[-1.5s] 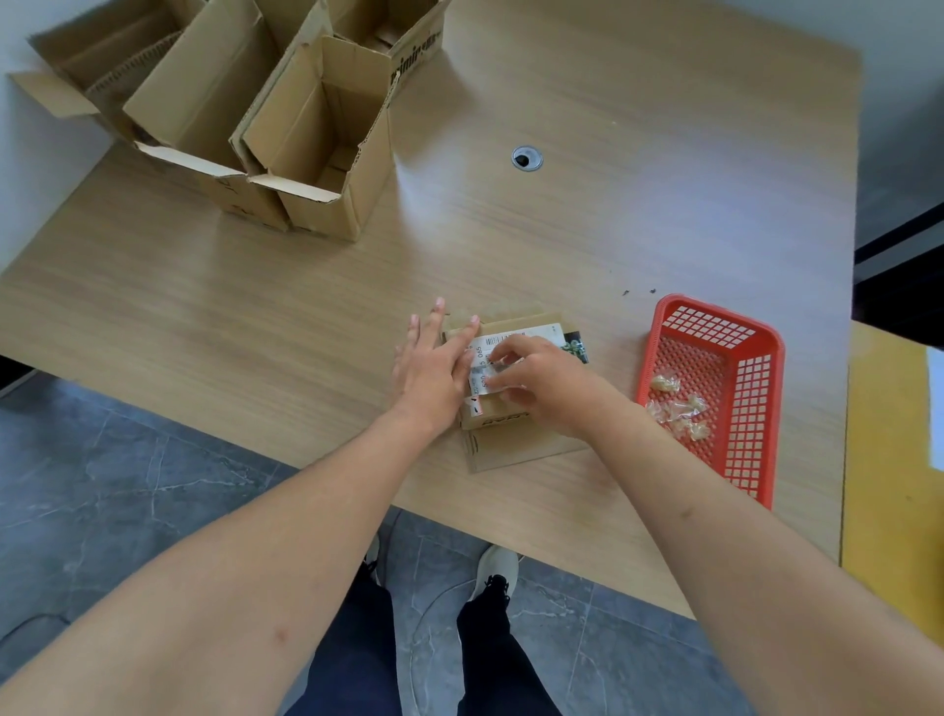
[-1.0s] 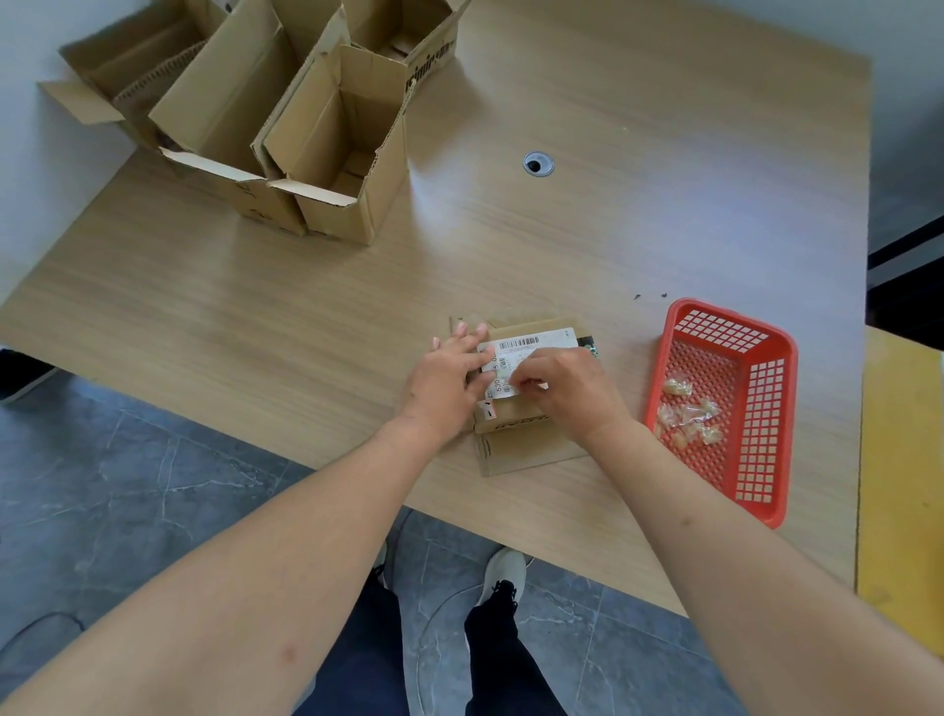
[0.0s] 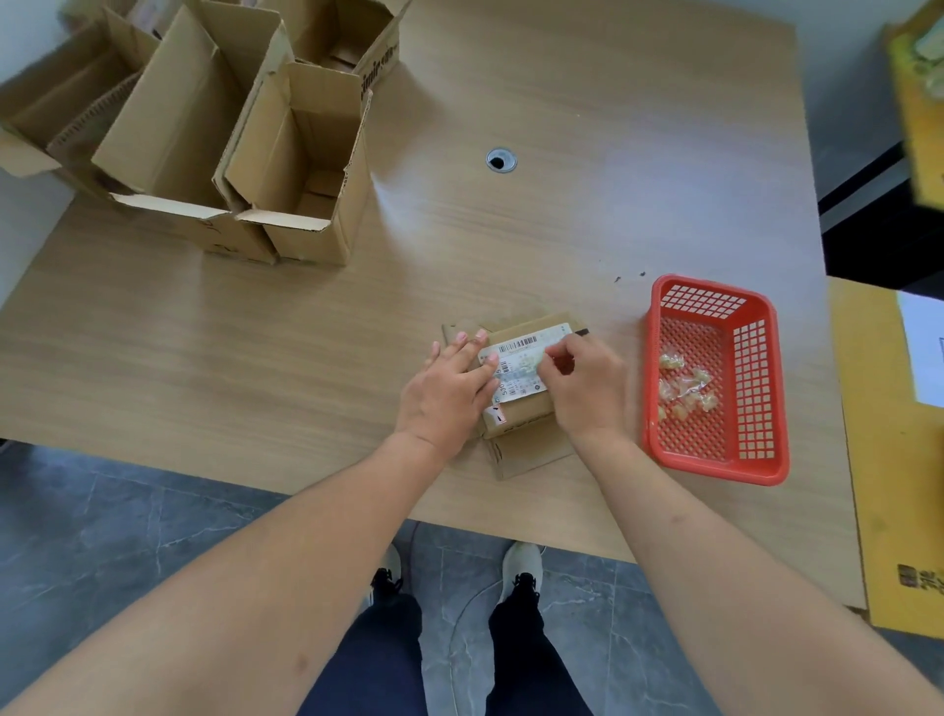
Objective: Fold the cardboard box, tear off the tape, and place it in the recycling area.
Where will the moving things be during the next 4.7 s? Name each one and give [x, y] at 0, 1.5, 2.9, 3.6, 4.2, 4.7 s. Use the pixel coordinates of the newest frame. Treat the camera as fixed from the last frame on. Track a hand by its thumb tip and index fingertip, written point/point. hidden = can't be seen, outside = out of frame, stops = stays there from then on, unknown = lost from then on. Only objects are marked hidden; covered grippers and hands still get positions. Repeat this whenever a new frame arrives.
small COOLMAN cardboard box with white label: [524, 391] [531, 392] [522, 375] [527, 372] stops
crumpled piece of clear tape: hidden hidden [553, 353] [582, 350] [578, 349] [606, 350]
left hand: [488, 382]/[488, 363] [500, 393]/[500, 362] [516, 388]/[540, 344] [517, 390]/[538, 349] [534, 383]/[550, 351] [538, 385]/[552, 341]
right hand: [547, 364]/[547, 367] [549, 378]/[558, 371] [553, 361]/[557, 353] [581, 355]/[597, 355] [578, 353]/[581, 349] [614, 349]/[619, 347]

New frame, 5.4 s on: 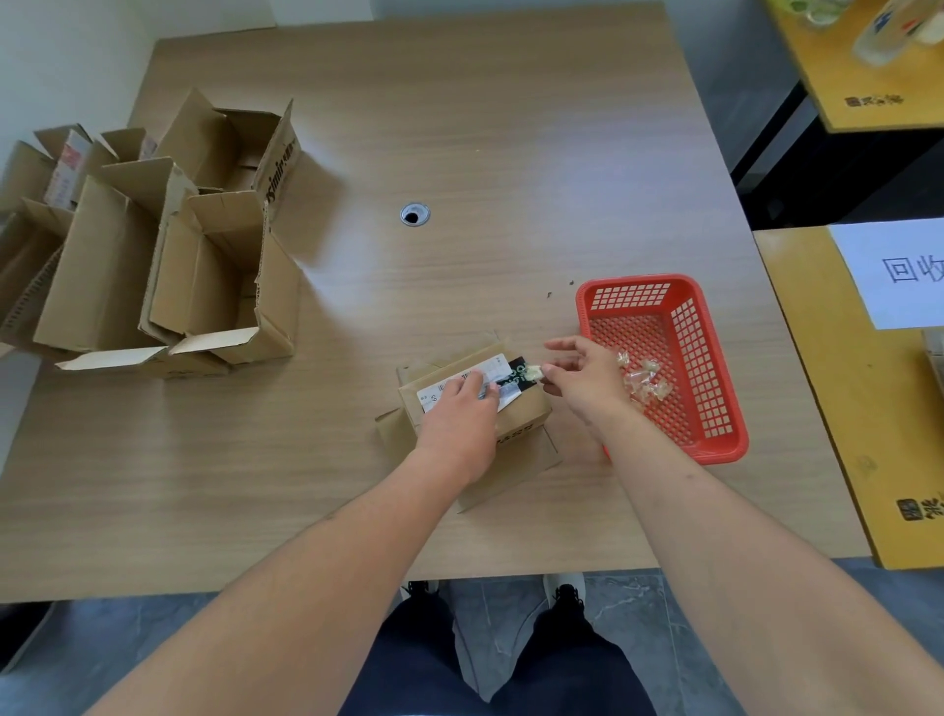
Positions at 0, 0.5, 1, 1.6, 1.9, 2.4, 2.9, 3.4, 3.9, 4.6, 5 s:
small COOLMAN cardboard box with white label: [472, 409] [476, 412] [476, 407] [477, 407] [486, 403] [479, 406] [472, 408] [474, 400] [446, 396] [422, 352] [449, 389]
crumpled piece of clear tape: [535, 372] [522, 364] [541, 366] [560, 348] [617, 360] hidden hidden hidden hidden hidden hidden
left hand: [488, 421]/[490, 377] [490, 414]/[491, 377] [491, 411]/[487, 380] [494, 409]/[489, 375] [505, 414]/[499, 375] [475, 438]/[420, 394] [421, 462]/[424, 442] [426, 463]/[452, 408] [403, 424]/[383, 402] [338, 364]/[316, 346] [404, 406]/[372, 354]
right hand: [545, 370]/[542, 353] [542, 350]/[532, 355] [550, 371]/[551, 370] [570, 345]/[561, 340] [622, 360]/[622, 358] [537, 380]/[539, 372] [521, 409]/[501, 363] [482, 399]/[514, 309] [511, 313]/[526, 303] [469, 329]/[520, 307] [482, 379]/[541, 374]

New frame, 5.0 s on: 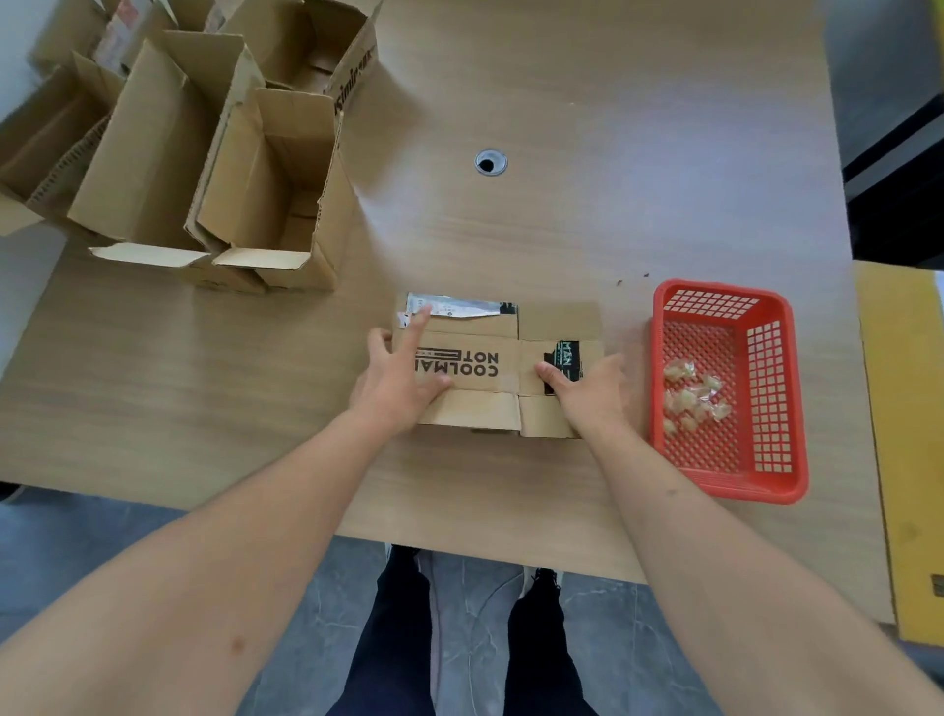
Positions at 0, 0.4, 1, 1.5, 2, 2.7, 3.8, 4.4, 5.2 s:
small COOLMAN cardboard box with white label: [501, 365] [501, 384] [499, 388] [497, 386] [496, 396] [583, 350] outside outside outside
left hand: [451, 373]/[429, 310] [448, 391]/[440, 354] [479, 400]/[467, 357] [445, 400]/[415, 357] [454, 418]/[407, 357] [484, 373]/[417, 249] outside outside outside
right hand: [538, 361]/[599, 369] [532, 399]/[549, 356] [495, 404]/[511, 360] [526, 407]/[544, 362] [529, 406]/[579, 375] [668, 395]/[767, 313] outside outside outside

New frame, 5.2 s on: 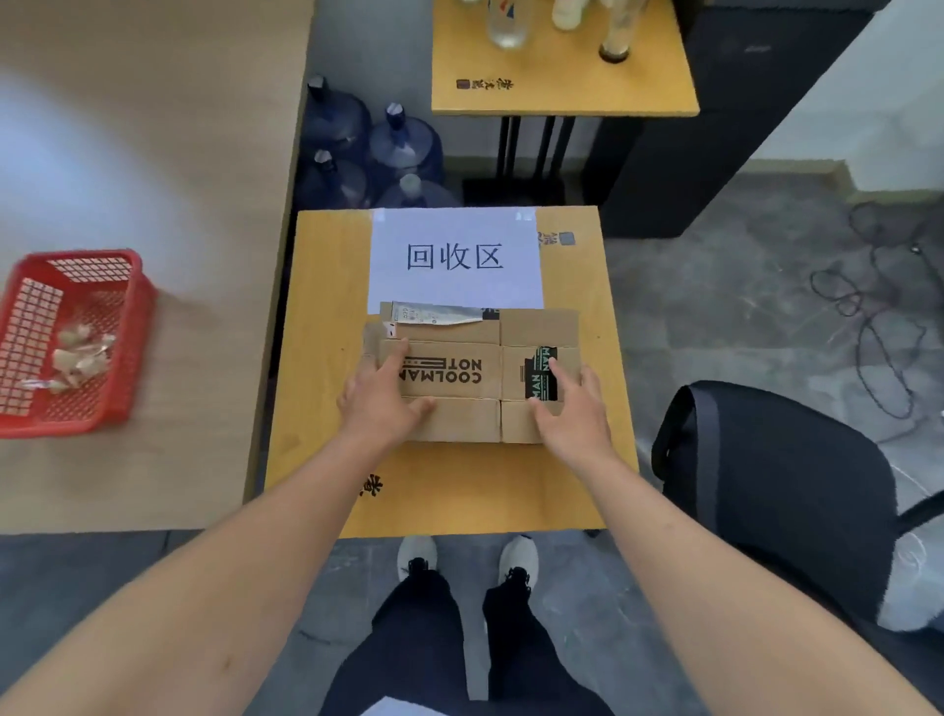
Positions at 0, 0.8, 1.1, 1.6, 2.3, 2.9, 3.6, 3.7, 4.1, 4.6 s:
small COOLMAN cardboard box with white label: [478, 373] [456, 375] [454, 379] [452, 398] [452, 398] hidden hidden hidden hidden hidden
left hand: [435, 396]/[404, 340] [418, 394]/[439, 362] [423, 392]/[438, 365] [405, 361]/[406, 322] outside outside outside outside outside outside
right hand: [536, 398]/[554, 357] [482, 398]/[479, 370] [482, 402]/[480, 378] [420, 356]/[434, 319] outside/[26, 307] outside outside outside outside outside

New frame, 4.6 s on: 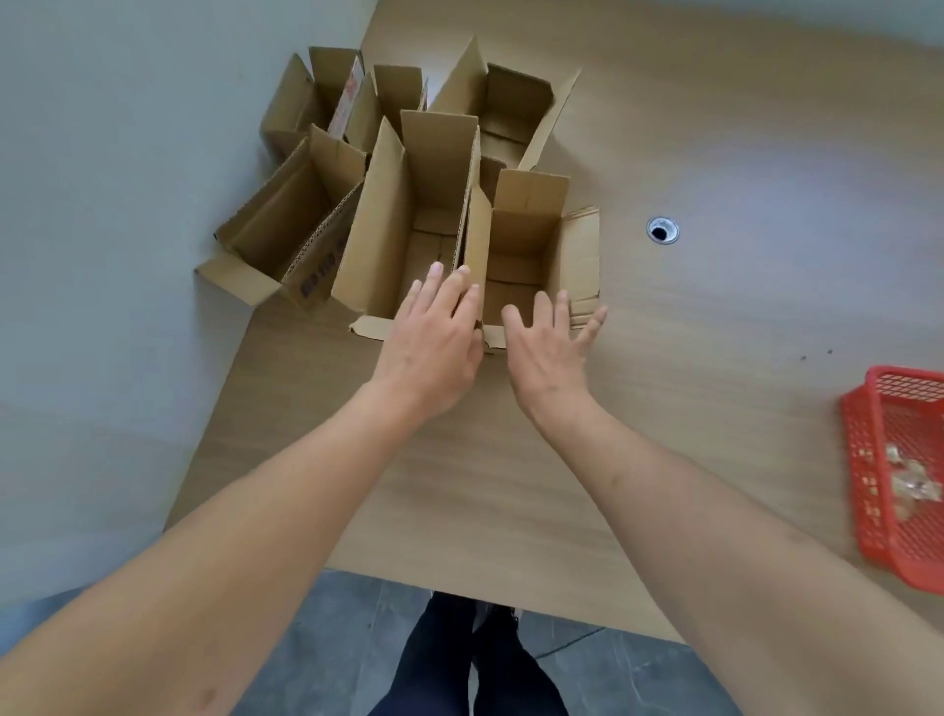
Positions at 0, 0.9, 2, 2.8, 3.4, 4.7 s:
small plain cardboard box with clear tape: [531, 266] [622, 400] [610, 482] stops
left hand: [472, 331]/[469, 286] [591, 464]/[591, 415] [676, 517]/[693, 473] [704, 497]/[709, 444] [693, 514]/[698, 458] [689, 517]/[692, 458]
right hand: [535, 365]/[513, 322] [613, 518]/[601, 450] [703, 512]/[691, 519] [716, 517]/[716, 501] [708, 508]/[698, 504] [739, 520]/[729, 501]

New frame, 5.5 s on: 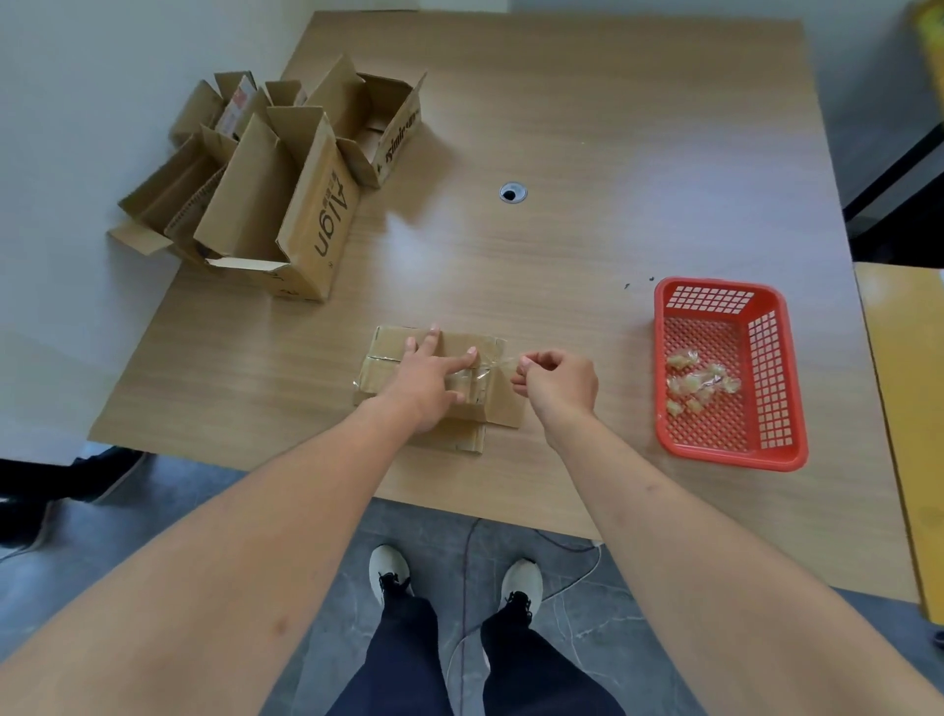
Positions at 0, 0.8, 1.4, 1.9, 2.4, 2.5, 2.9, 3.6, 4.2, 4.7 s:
small plain cardboard box with clear tape: [434, 384] [422, 378] [426, 372] [424, 369] [426, 359] [423, 358] [427, 353] [515, 354] [538, 344] [505, 347]
strip of clear tape: [501, 365] [484, 357] [499, 349] [482, 360] [484, 363] [485, 365] [499, 363] [642, 333] [680, 361] hidden
left hand: [456, 394]/[472, 349] [449, 391]/[472, 348] [435, 394]/[469, 355] [463, 393]/[469, 364] [457, 391]/[468, 360] [454, 391]/[467, 359] [436, 387]/[463, 359] [534, 398]/[562, 358] [579, 349]/[536, 298] [499, 365]/[521, 339]
right hand: [527, 364]/[521, 364] [480, 372]/[478, 354] [507, 344]/[506, 348] [481, 369]/[487, 358] [486, 373]/[489, 356] [490, 374]/[492, 359] [502, 368]/[503, 359] [631, 330]/[635, 323] [690, 360]/[683, 353] [569, 320]/[561, 312]

